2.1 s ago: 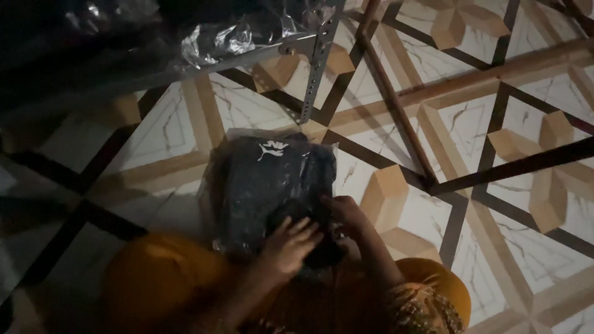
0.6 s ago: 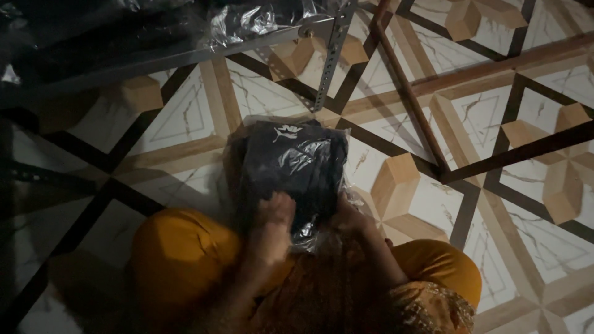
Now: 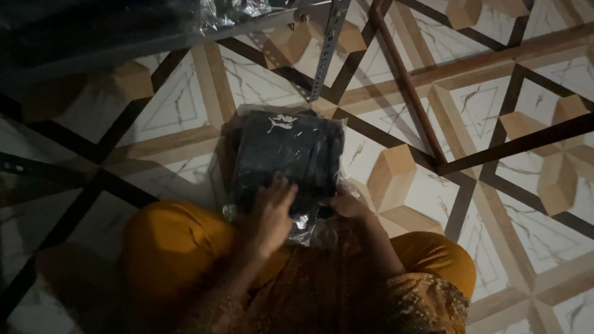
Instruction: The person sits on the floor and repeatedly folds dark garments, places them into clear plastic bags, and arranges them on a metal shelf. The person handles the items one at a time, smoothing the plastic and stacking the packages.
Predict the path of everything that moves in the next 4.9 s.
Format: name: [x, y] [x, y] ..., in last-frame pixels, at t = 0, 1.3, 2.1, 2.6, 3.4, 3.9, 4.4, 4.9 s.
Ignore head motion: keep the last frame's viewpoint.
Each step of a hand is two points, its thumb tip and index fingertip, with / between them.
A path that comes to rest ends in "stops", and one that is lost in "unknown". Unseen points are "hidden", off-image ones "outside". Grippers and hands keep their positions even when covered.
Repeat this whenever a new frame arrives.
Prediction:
bagged dark garment with white logo: [288, 173] [295, 176] [294, 195] [291, 194] [304, 194] [298, 196] [300, 192] [296, 191]
small black wiping cloth: [278, 193] [288, 186] [294, 145] [294, 178] [258, 152] [255, 154] [263, 172] [317, 165]
left hand: [282, 213]/[293, 185] [299, 212]/[310, 183] [300, 159]/[308, 138] [298, 194]/[313, 177] [254, 165]/[261, 143] [259, 165]/[250, 139] [272, 185]/[269, 155] [315, 175]/[331, 152]
right hand: [316, 200]/[320, 182] [329, 206]/[328, 200] [323, 214]/[322, 211] [324, 216]/[325, 209] [331, 213]/[329, 205] [326, 215]/[325, 209] stops

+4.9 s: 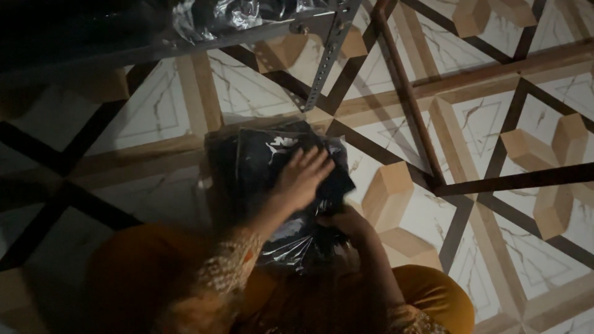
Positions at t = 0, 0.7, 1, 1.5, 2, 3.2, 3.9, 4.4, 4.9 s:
small black wiping cloth: [317, 173] [295, 179] [288, 192] [290, 200] [289, 205] [243, 181] [254, 170] [263, 195] [261, 194]
left hand: [314, 182]/[332, 161] [292, 190]/[305, 169] [285, 210]/[302, 197] [278, 220]/[300, 213] [279, 223]/[301, 211] [236, 203]/[247, 164] [260, 183]/[270, 151] [262, 208]/[280, 194] [259, 205]/[276, 191]
right hand: [319, 221]/[319, 213] [331, 191]/[320, 206] [346, 184]/[334, 188] [335, 192]/[320, 196] [322, 238]/[330, 193] [340, 243]/[353, 222] [355, 237]/[352, 231] [319, 252]/[328, 221] [348, 247]/[358, 234]

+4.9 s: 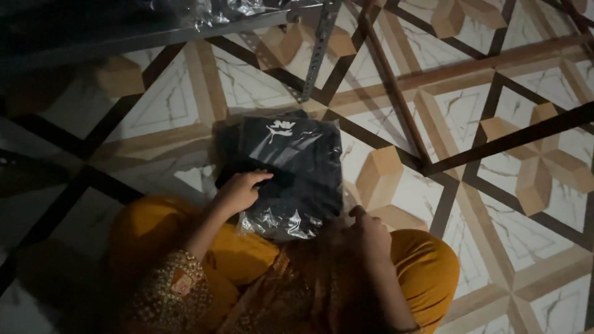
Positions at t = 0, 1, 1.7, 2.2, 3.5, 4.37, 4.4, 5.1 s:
bagged dark garment with white logo: [291, 176] [286, 172] [288, 174] [284, 175] [278, 181] [277, 177] [277, 177] [291, 178]
small black wiping cloth: [255, 178] [289, 187] [275, 187] [280, 185] [285, 125] [288, 192] [284, 186] [238, 173]
left hand: [254, 189]/[271, 174] [290, 202]/[307, 189] [277, 197]/[279, 195] [282, 186]/[291, 174] [287, 133]/[294, 117] [283, 199]/[297, 189] [279, 200]/[295, 190] [242, 186]/[257, 183]
right hand: [343, 226]/[353, 214] [329, 236]/[343, 197] [327, 224]/[340, 205] [316, 210]/[332, 199] [308, 206]/[329, 193] [322, 206]/[330, 188] [323, 206]/[330, 188] [326, 190]/[331, 187]

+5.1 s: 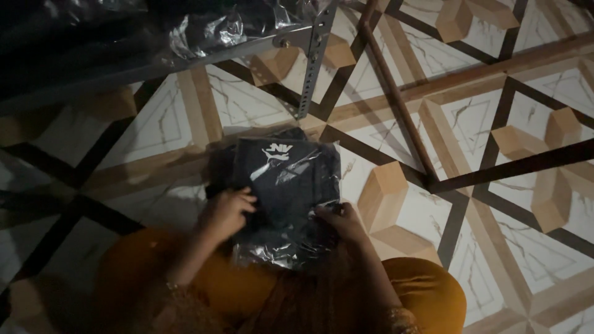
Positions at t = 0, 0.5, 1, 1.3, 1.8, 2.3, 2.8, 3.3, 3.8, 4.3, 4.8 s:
bagged dark garment with white logo: [286, 201] [303, 206] [445, 233] [399, 323] outside outside outside outside outside [377, 321] [406, 325]
small black wiping cloth: [234, 200] [238, 192] [222, 191] [271, 215] [364, 283] [411, 305] [413, 309] [442, 312] [418, 306] [390, 326] [368, 323]
left hand: [238, 212]/[252, 209] [226, 202]/[235, 188] [232, 200]/[229, 193] [292, 214]/[289, 209] outside/[374, 304] outside/[437, 307] outside/[437, 313] outside/[476, 316] outside/[444, 322] outside/[423, 331] outside/[404, 327]
right hand: [320, 210]/[326, 207] [331, 200]/[331, 190] [491, 286]/[484, 253] outside outside outside outside outside outside outside/[454, 326] outside

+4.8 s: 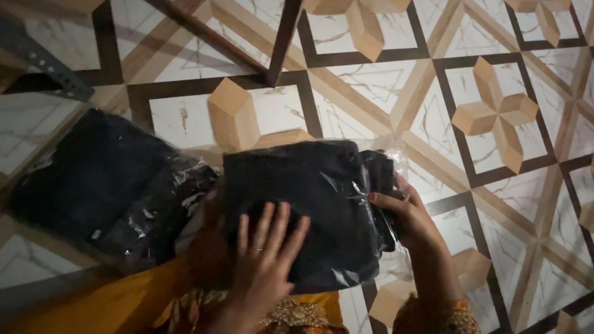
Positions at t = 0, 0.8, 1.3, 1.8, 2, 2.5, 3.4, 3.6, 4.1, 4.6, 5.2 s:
bagged dark garment with white logo: [306, 215] [311, 222] [308, 227] [301, 230] [309, 232] [311, 230] [318, 225] [311, 222] [318, 219] [324, 213] [320, 208]
small black wiping cloth: [274, 239] [287, 264] [311, 254] [354, 214] [274, 172] [279, 168] [260, 240] [312, 229] [307, 265] [256, 270] [284, 282]
left hand: [299, 277]/[301, 222] [311, 291]/[314, 246] [320, 271]/[341, 233] [351, 232]/[374, 195] [301, 211]/[284, 147] [302, 206]/[297, 151] [310, 288]/[282, 224] [332, 266]/[331, 212] [332, 278]/[321, 233] [288, 282]/[261, 234] [292, 281]/[270, 245]
right hand: [374, 199]/[371, 173] [376, 211]/[374, 185] [376, 222]/[376, 196] [389, 215]/[383, 192] [374, 225]/[373, 195] [372, 220]/[372, 196] [374, 209]/[370, 189] [376, 203]/[370, 188] [373, 193]/[366, 178] [378, 190]/[369, 174] [376, 187]/[362, 178]

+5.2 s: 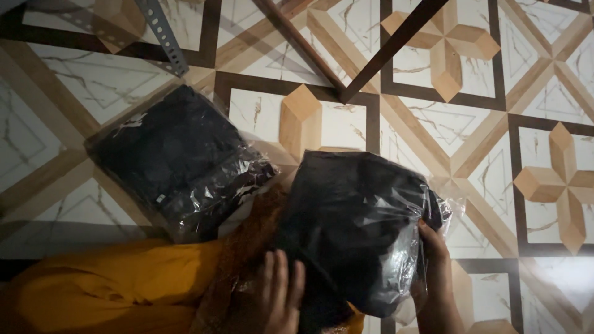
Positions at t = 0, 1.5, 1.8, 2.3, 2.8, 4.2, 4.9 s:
bagged dark garment with white logo: [357, 230] [361, 212] [333, 246] [331, 256] [335, 242] [328, 222] [322, 223]
small black wiping cloth: [306, 292] [231, 172] [269, 181] [367, 191] [358, 187] [384, 302] [347, 299]
left hand: [312, 294]/[301, 252] [219, 170]/[227, 170] [292, 201]/[284, 198] [369, 226]/[393, 188] [346, 216]/[382, 186] [386, 324]/[413, 297] [346, 325]/[371, 300]
right hand: [420, 223]/[406, 211] [398, 297]/[385, 274] [354, 325]/[337, 305] [346, 319]/[335, 302] [364, 306]/[349, 291] [442, 264]/[412, 242] [428, 260]/[396, 241]

